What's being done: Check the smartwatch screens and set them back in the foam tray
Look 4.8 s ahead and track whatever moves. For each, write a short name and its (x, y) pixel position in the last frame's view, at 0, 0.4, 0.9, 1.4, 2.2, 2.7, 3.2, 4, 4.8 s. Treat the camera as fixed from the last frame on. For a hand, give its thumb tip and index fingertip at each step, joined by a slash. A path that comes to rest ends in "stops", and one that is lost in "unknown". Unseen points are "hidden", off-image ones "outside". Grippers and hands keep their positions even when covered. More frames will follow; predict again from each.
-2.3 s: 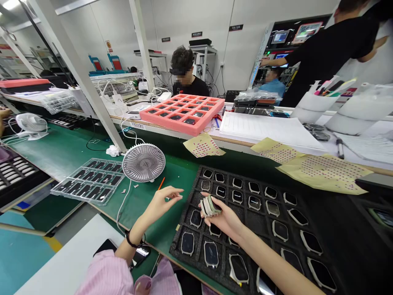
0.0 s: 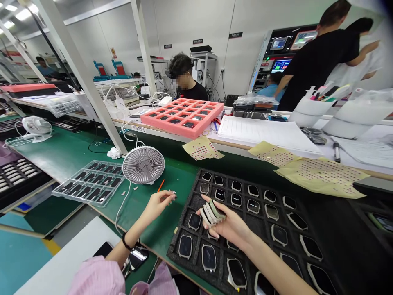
stack of smartwatches: (212, 213) (213, 219) (213, 223) (212, 230) (204, 229) (210, 215) (229, 218) (235, 218) (214, 201)
left hand: (174, 196)/(176, 198) (201, 222)/(207, 222) (197, 223)/(205, 225) (202, 238)/(202, 234) (174, 192)/(175, 192) (183, 191)/(186, 191) (219, 209)/(222, 206) (219, 219)/(230, 213) (169, 198)/(169, 197)
right hand: (212, 201)/(202, 194) (211, 206)/(196, 201) (210, 208)/(193, 204) (206, 216)/(194, 219) (201, 217)/(192, 211) (211, 206)/(205, 192) (231, 224)/(237, 197) (231, 227)/(245, 204) (214, 199)/(215, 182)

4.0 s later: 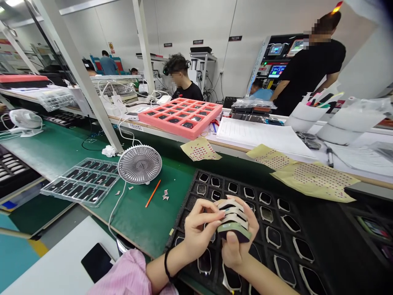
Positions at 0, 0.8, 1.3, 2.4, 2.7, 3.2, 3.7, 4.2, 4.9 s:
stack of smartwatches: (233, 221) (211, 203) (202, 211) (201, 233) (204, 228) (226, 206) (232, 216) (239, 215) (237, 217)
green-edged smartwatch: hidden hidden hidden hidden hidden hidden (224, 215) (207, 192) (202, 187)
left hand: (217, 222)/(228, 216) (165, 198)/(165, 197) (182, 206)/(187, 205) (198, 227)/(198, 218) (202, 227)/(205, 203) (219, 213)/(229, 204) (234, 229)/(238, 210) (223, 202)/(218, 191) (200, 189)/(207, 190)
right hand: (229, 230)/(243, 207) (211, 200)/(212, 183) (203, 200)/(190, 196) (197, 217)/(190, 228) (200, 214)/(195, 208) (218, 206)/(223, 188) (228, 215)/(224, 209) (234, 210)/(229, 205) (232, 215)/(227, 209)

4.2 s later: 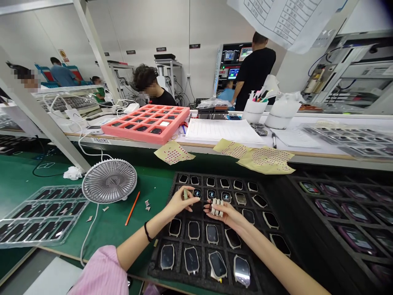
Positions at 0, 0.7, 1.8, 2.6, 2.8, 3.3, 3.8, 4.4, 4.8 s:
green-edged smartwatch: (185, 194) (182, 190) (180, 187) stops
left hand: (200, 200)/(196, 191) (180, 192)/(188, 192) (176, 191)/(182, 195) (174, 189)/(182, 193) stops

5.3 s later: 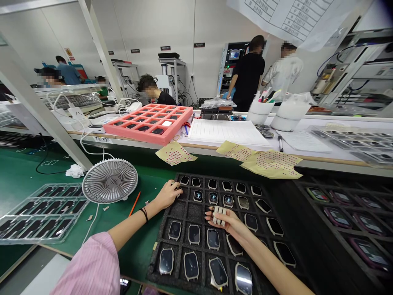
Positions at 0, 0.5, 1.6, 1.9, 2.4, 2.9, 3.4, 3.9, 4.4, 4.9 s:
green-edged smartwatch: (179, 191) (179, 191) (179, 191) (180, 191) (179, 192) (179, 192) (179, 192) (180, 192) (181, 207) (180, 208)
left hand: (176, 190)/(181, 193) (176, 190)/(181, 193) (177, 191)/(181, 193) (177, 191)/(181, 194) (177, 191)/(181, 194) (177, 192)/(181, 194) (177, 192)/(181, 194) (176, 191)/(182, 194) (183, 208)/(187, 204) (181, 210)/(184, 205)
right hand: (214, 213)/(210, 209) (215, 210)/(210, 205) (215, 209)/(214, 206) (227, 206)/(224, 200) (228, 212)/(222, 202) (208, 223)/(203, 212) (204, 224)/(199, 210) (225, 225)/(223, 215) (271, 221)/(274, 221) (266, 220)/(272, 222)

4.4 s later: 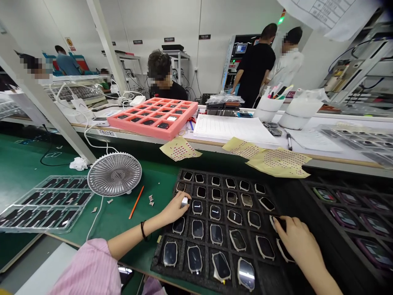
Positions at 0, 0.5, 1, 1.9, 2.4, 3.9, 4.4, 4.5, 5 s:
pair of silver smartwatches: hidden (275, 221) (254, 215) (229, 209) (216, 221) (203, 218) stops
left hand: (186, 203)/(191, 199) (184, 205)/(187, 201) (149, 200)/(151, 199) (151, 199)/(151, 201) (152, 205)/(150, 204) (191, 218)/(193, 213) (189, 209)/(187, 198) (189, 209)/(185, 196) (188, 210)/(186, 207)
right hand: (274, 219)/(277, 218) (269, 217)/(275, 220) (252, 212)/(255, 207) (231, 201)/(225, 196) (218, 211)/(211, 203) (203, 215)/(204, 201) (201, 215)/(203, 201) (201, 216)/(203, 201) (201, 219)/(204, 203)

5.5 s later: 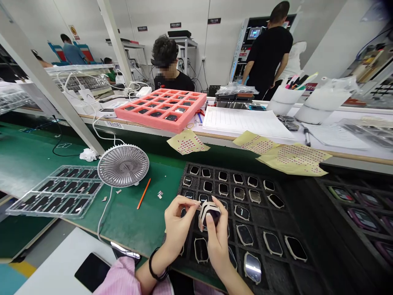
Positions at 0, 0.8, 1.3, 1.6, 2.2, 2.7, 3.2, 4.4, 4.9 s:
pair of silver smartwatches: (209, 215) (211, 217) (210, 212) (209, 212) (201, 218) (192, 224) (189, 226) (196, 221) (202, 218)
left hand: (197, 204)/(196, 207) (203, 209)/(198, 209) (205, 209)/(206, 204) (201, 204)/(205, 204) (194, 211)/(197, 206) (169, 198)/(168, 198) (160, 198)/(162, 196) (161, 213)/(162, 215) (191, 211)/(193, 211)
right hand: (210, 214)/(213, 198) (209, 219)/(212, 203) (213, 210)/(213, 198) (212, 209)/(212, 196) (204, 214)/(201, 201) (193, 219)/(191, 206) (191, 220)/(188, 208) (198, 216)/(196, 205) (204, 216)/(204, 203)

